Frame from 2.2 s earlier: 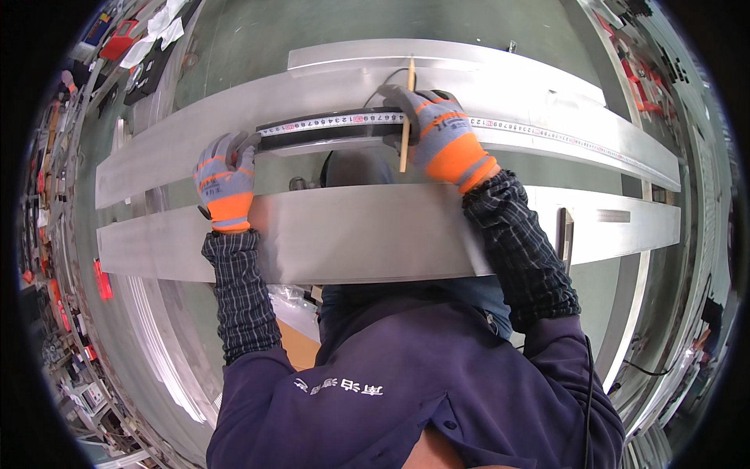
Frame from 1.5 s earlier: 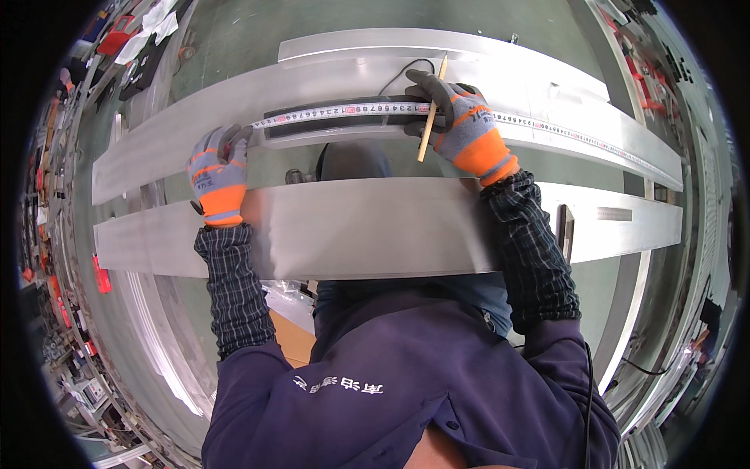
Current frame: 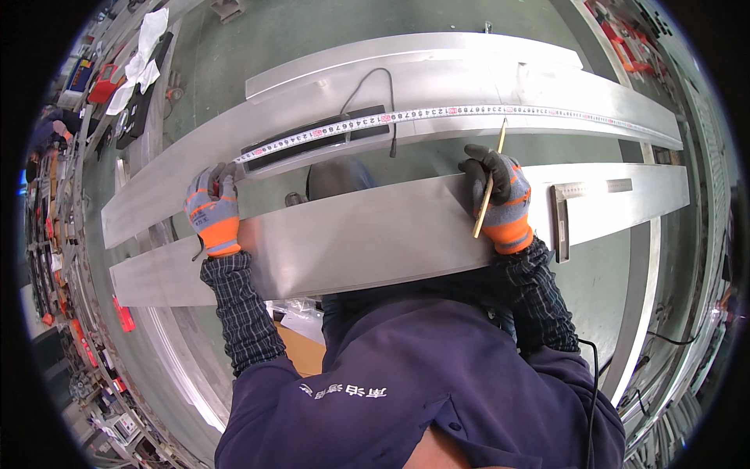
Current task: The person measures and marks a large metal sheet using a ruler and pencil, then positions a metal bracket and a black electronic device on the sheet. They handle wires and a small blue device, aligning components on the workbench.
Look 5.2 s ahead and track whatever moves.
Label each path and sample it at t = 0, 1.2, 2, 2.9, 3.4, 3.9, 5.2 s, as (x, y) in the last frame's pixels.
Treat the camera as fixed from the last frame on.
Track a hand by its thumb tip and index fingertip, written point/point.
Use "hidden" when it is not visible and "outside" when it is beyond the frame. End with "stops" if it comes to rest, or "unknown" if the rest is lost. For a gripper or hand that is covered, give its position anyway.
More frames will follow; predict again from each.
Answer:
red tape measure: (226, 171) (230, 171) (229, 171) (232, 172) (177, 142) (177, 140) (205, 162)
wooden pencil: (490, 178) (407, 120) (406, 118) (408, 131) (325, 143) (327, 172) (300, 246)
black electronic device with cable: (316, 141) (316, 141) (316, 141) (316, 141) (312, 139) (309, 174) (302, 238)
left hand: (227, 176)/(221, 167) (231, 177)/(226, 167) (228, 177)/(222, 166) (231, 176)/(224, 167) (178, 148)/(168, 135) (181, 145)/(170, 134) (213, 163)/(205, 156)
right hand: (477, 167)/(471, 151) (393, 134)/(383, 98) (391, 133)/(383, 96) (386, 150)/(377, 112) (337, 156)/(311, 134) (333, 179)/(317, 168) (310, 252)/(293, 239)

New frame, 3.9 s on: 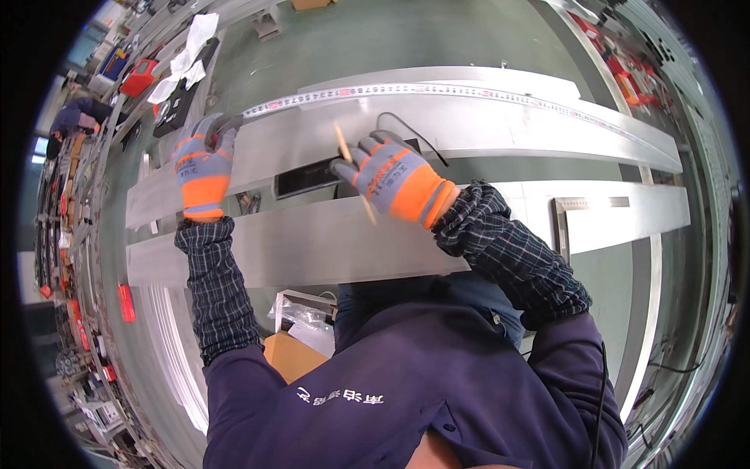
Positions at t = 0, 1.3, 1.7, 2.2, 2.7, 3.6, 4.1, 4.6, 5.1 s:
red tape measure: (229, 124) (251, 152) (254, 155) (265, 167) (268, 168) stops
wooden pencil: (355, 172) (323, 236) (326, 250) (347, 247) (457, 192) (460, 172) (458, 173) (459, 173) (479, 172)
black electronic device with cable: (340, 171) (325, 228) (329, 241) (332, 252) (349, 253) stops
left hand: (231, 129)/(223, 118) (253, 155)/(246, 149) (257, 157)/(251, 150) (263, 170)/(265, 165) (274, 175)/(268, 165) stops
right hand: (360, 178)/(347, 168) (331, 242)/(317, 229) (334, 263)/(321, 251) (351, 260)/(338, 244) (439, 188)/(432, 163) (440, 164)/(434, 155) (438, 165)/(433, 156) (439, 165)/(434, 156) (460, 163)/(450, 161)

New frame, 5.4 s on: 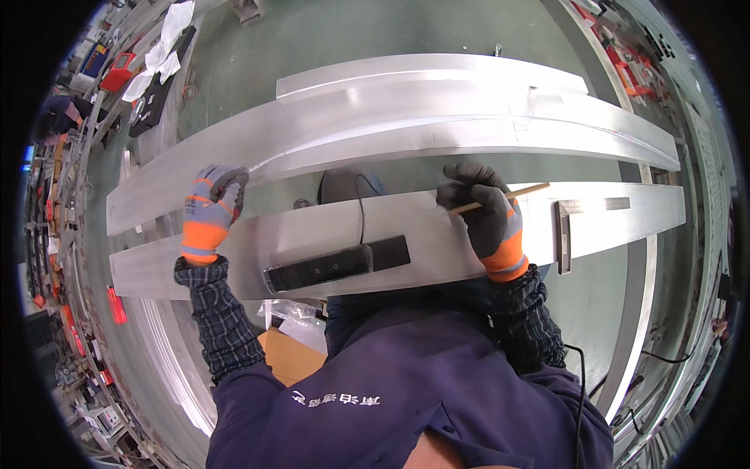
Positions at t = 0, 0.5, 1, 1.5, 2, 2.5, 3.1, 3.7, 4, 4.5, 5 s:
red tape measure: (234, 182) (266, 239) (266, 251) (224, 270) (217, 264) stops
wooden pencil: (498, 198) (574, 188) (596, 189) (514, 203) (588, 239) (559, 240) (638, 291) (622, 286) (587, 257) (527, 214) (585, 132)
steel try square: (568, 213) (568, 213) (568, 213) (568, 213) (568, 213) (564, 209) (647, 243) (627, 211) (583, 180) (470, 95) (386, 124)
short aluminum bar: (436, 66) (436, 66) (436, 66) (436, 66) (436, 66) (444, 63) (550, 128) (566, 225) (583, 224) (560, 241) (560, 241)
left hand: (236, 189)/(241, 176) (279, 222)/(281, 198) (277, 221)/(270, 201) (223, 241)/(208, 217) (251, 179)/(232, 135) (341, 103)/(319, 50) (466, 138)/(446, 89) (517, 247)/(513, 202) (517, 252)/(519, 200) (522, 168)/(518, 127) (353, 177)/(363, 141)
right hand: (481, 185)/(461, 172) (585, 162)/(567, 144) (574, 175)/(583, 144) (493, 198)/(487, 177) (575, 234)/(584, 216) (549, 245)/(566, 231) (627, 274)/(638, 269) (610, 260)/(631, 247) (581, 245)/(601, 221) (516, 204)/(543, 156) (554, 132)/(554, 106)

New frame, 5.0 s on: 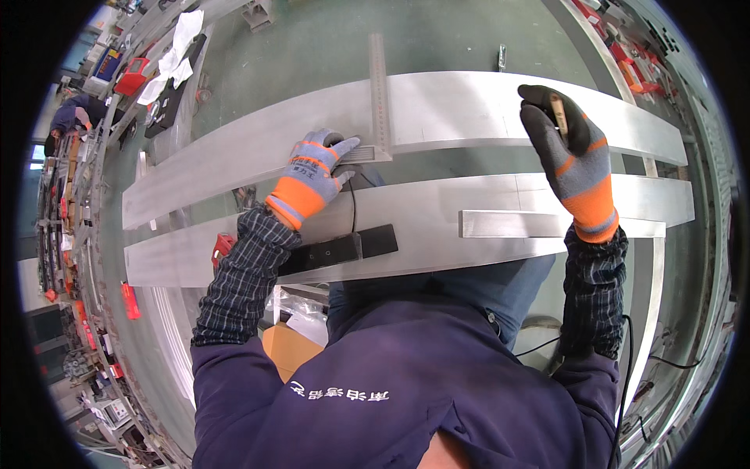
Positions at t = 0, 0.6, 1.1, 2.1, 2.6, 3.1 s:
wooden pencil: (559, 115) (465, 75) (465, 77) (477, 160) (478, 144) (459, 117)
left hand: (349, 173)/(357, 139) (365, 174)/(376, 157) (366, 175)/(379, 152) (362, 176)/(366, 162) (360, 177)/(371, 166) (364, 176)/(374, 164)
right hand: (526, 117)/(526, 92) (440, 85)/(441, 75) (441, 68)/(431, 77) (455, 166)/(439, 151) (457, 149)/(440, 135) (443, 116)/(428, 103)

